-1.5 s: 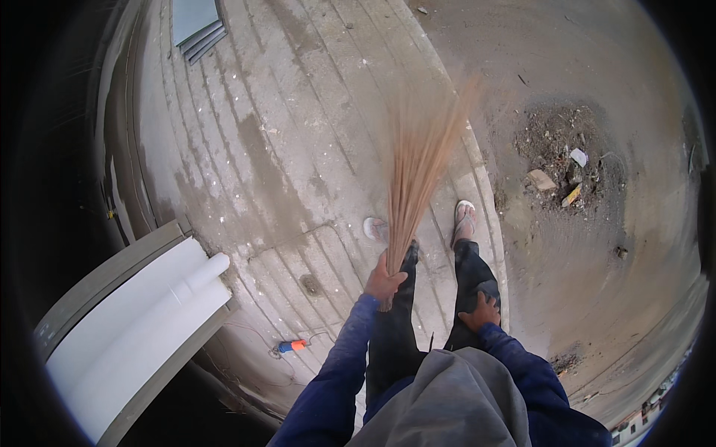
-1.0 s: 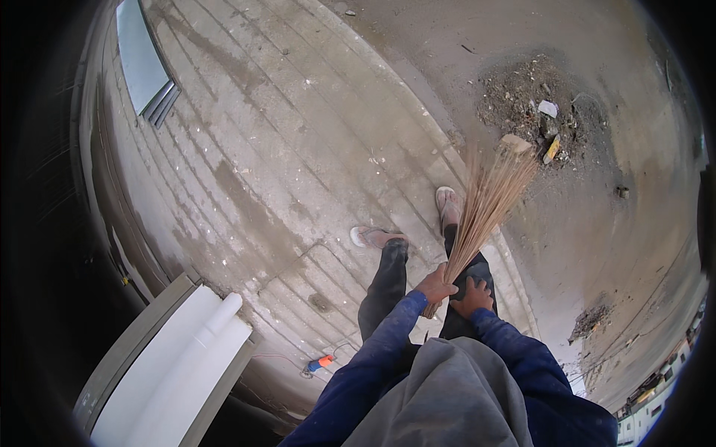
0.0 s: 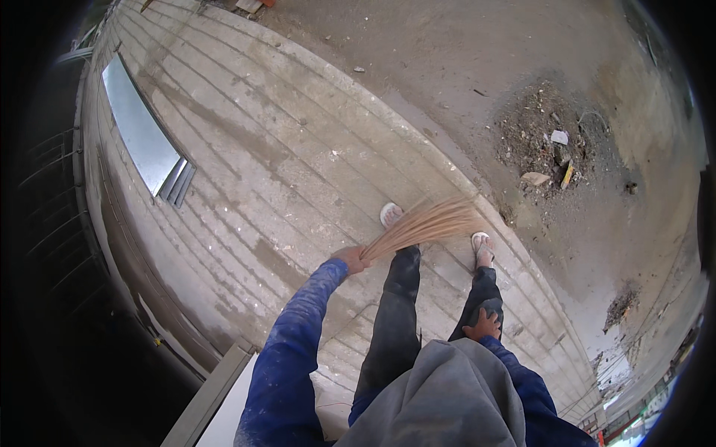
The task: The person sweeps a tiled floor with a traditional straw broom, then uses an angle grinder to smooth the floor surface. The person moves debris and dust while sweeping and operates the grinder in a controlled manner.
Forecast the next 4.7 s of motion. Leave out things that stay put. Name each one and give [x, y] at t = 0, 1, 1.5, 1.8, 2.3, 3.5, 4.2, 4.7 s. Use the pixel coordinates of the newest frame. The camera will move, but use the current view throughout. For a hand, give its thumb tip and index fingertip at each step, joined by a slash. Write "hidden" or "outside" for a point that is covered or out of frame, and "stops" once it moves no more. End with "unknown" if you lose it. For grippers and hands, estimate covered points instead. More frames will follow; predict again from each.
straw broom: [412, 229] [308, 198] [255, 269] [347, 143] [244, 270] [249, 151] [180, 131] [166, 94]
left hand: [371, 265]/[365, 253] [354, 222]/[347, 227] [302, 277]/[302, 282] [377, 183]/[367, 183] [285, 275]/[287, 282] [280, 161]/[278, 173] [211, 131]/[201, 143] [186, 101]/[181, 106]
right hand: [465, 331]/[485, 309] [439, 265]/[454, 230] [446, 253]/[459, 219] [454, 247]/[465, 215] [433, 230]/[449, 197] [344, 132]/[347, 99] [328, 126]/[341, 96] [313, 125]/[329, 97]

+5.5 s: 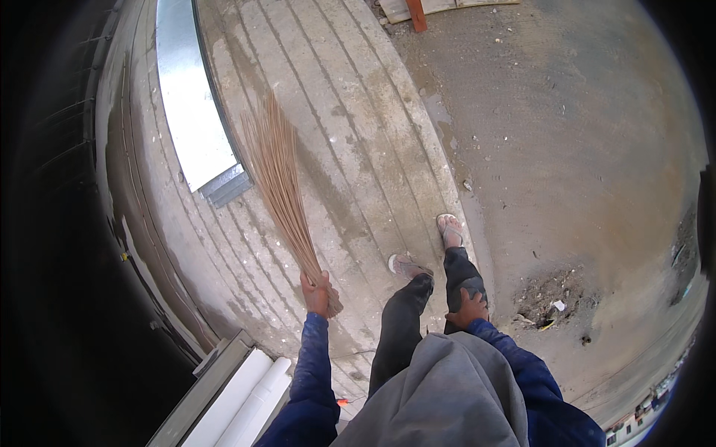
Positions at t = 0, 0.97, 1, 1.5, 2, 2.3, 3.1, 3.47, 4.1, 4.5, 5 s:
straw broom: [285, 207] [305, 367] [310, 377] [289, 257] [241, 350] [255, 275] [282, 263] [239, 285] [269, 304] [291, 361] [365, 285]
left hand: [326, 274]/[309, 266] [349, 368]/[353, 369] [345, 374]/[352, 376] [318, 300]/[311, 289] [270, 342]/[271, 345] [283, 319]/[278, 310] [287, 324]/[284, 303] [279, 306]/[276, 302] [312, 347]/[311, 341] [323, 352]/[326, 353] [392, 350]/[381, 339]
right hand: [447, 318]/[465, 289] [456, 319]/[466, 282] [457, 319]/[466, 283] [428, 317]/[439, 285] [366, 338]/[365, 302] [348, 326]/[346, 293] [338, 319]/[338, 289] [341, 326]/[345, 296] [360, 335]/[357, 306] [417, 348]/[420, 309] [459, 349]/[459, 309]

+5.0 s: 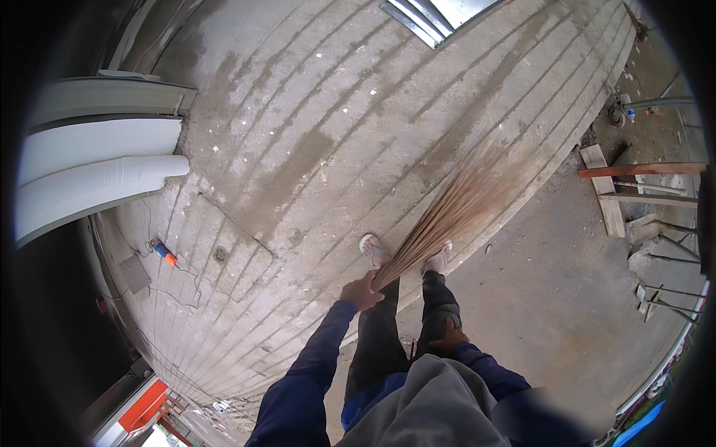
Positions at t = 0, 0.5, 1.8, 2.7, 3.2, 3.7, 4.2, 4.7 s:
straw broom: [436, 227] [433, 273] [311, 400] [297, 374] [309, 422] [316, 408] [317, 414] [261, 418]
left hand: [379, 296]/[373, 274] [414, 322]/[406, 305] [335, 390]/[345, 390] [343, 373]/[347, 373] [348, 395]/[348, 399] [365, 385]/[363, 385] [368, 393]/[368, 393] [292, 397]/[297, 399]
right hand: [429, 346]/[451, 317] [436, 351]/[455, 319] [450, 331]/[466, 310] [425, 355]/[435, 329] [275, 400]/[280, 386] unknown

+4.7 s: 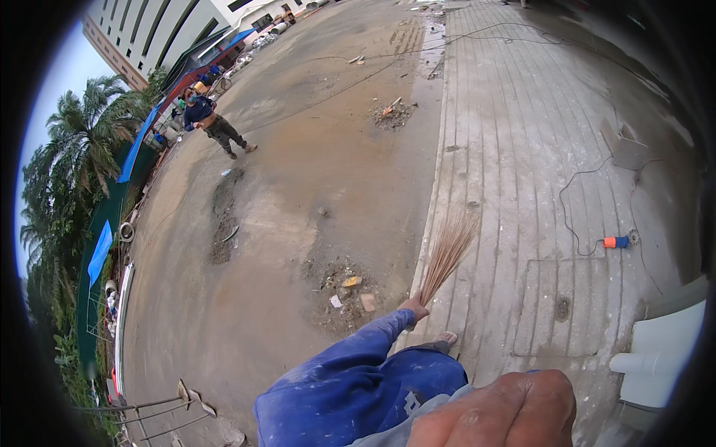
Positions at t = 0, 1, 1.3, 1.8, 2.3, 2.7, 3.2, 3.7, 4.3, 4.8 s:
straw broom: [440, 268] [514, 304] [529, 307] [539, 333] [520, 412] [537, 436] outside stops
left hand: [428, 312]/[420, 294] [483, 315]/[487, 298] [521, 262]/[530, 256] [547, 270]/[556, 269] [551, 371]/[560, 367] [548, 307]/[550, 293] [484, 331]/[484, 329] [499, 259]/[497, 262] [563, 212]/[557, 212] [535, 164]/[528, 166]
right hand: outside [505, 398]/[501, 398] [497, 381]/[496, 378] [480, 362]/[479, 364] [558, 373]/[551, 365] [560, 425]/[553, 428] outside [537, 386]/[530, 394] [571, 322]/[568, 329] [633, 235]/[631, 245]

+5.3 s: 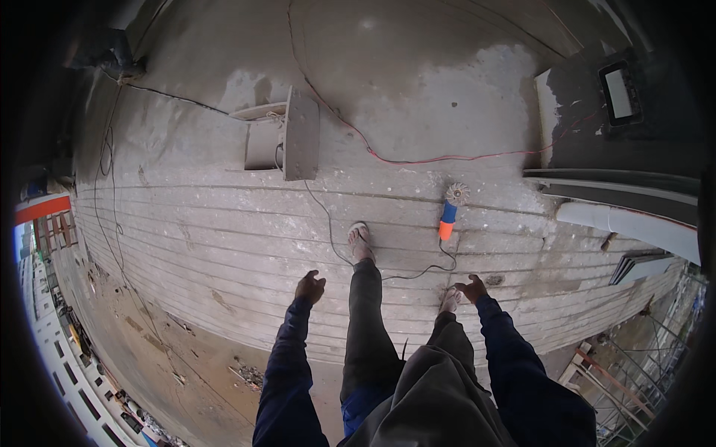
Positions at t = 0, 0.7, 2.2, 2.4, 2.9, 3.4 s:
blue and orange angle grinder: [450, 212] [442, 205] [512, 326] [522, 348] [544, 372] [567, 375]
grey tile box with power socket: [284, 134] [268, 131] [352, 328] [369, 339] [422, 365] [480, 353]
left hand: [324, 280]/[315, 272] [267, 143]/[263, 139] [376, 362]/[369, 355] [391, 373]/[383, 367] [433, 392]/[431, 385] [493, 378]/[490, 373]
right hand: [454, 286]/[470, 276] [429, 210]/[446, 209] [505, 342]/[507, 338] [514, 357]/[516, 354] [539, 380]/[540, 374] [564, 379]/[561, 377]

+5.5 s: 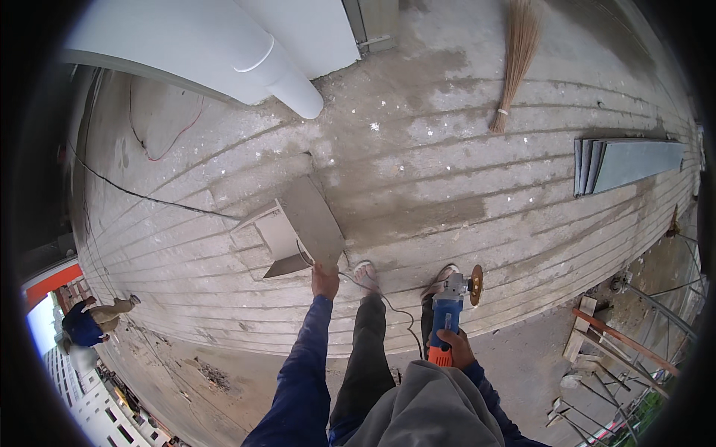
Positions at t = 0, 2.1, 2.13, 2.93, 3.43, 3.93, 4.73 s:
blue and orange angle grinder: [447, 313] [443, 138] [441, 137] [435, 96] [447, 85] [462, 82] [446, 93]
left hand: [335, 268]/[323, 261] [426, 181]/[416, 180] [423, 181]/[414, 181] [399, 230]/[387, 211] [416, 234]/[407, 217] [408, 220]/[399, 204] [416, 218]/[409, 197]
right hand: [440, 333]/[439, 332] [441, 131]/[441, 133] [437, 132]/[437, 133] [435, 95]/[441, 94] [436, 83]/[440, 84] [453, 76]/[455, 79] [437, 92]/[440, 91]

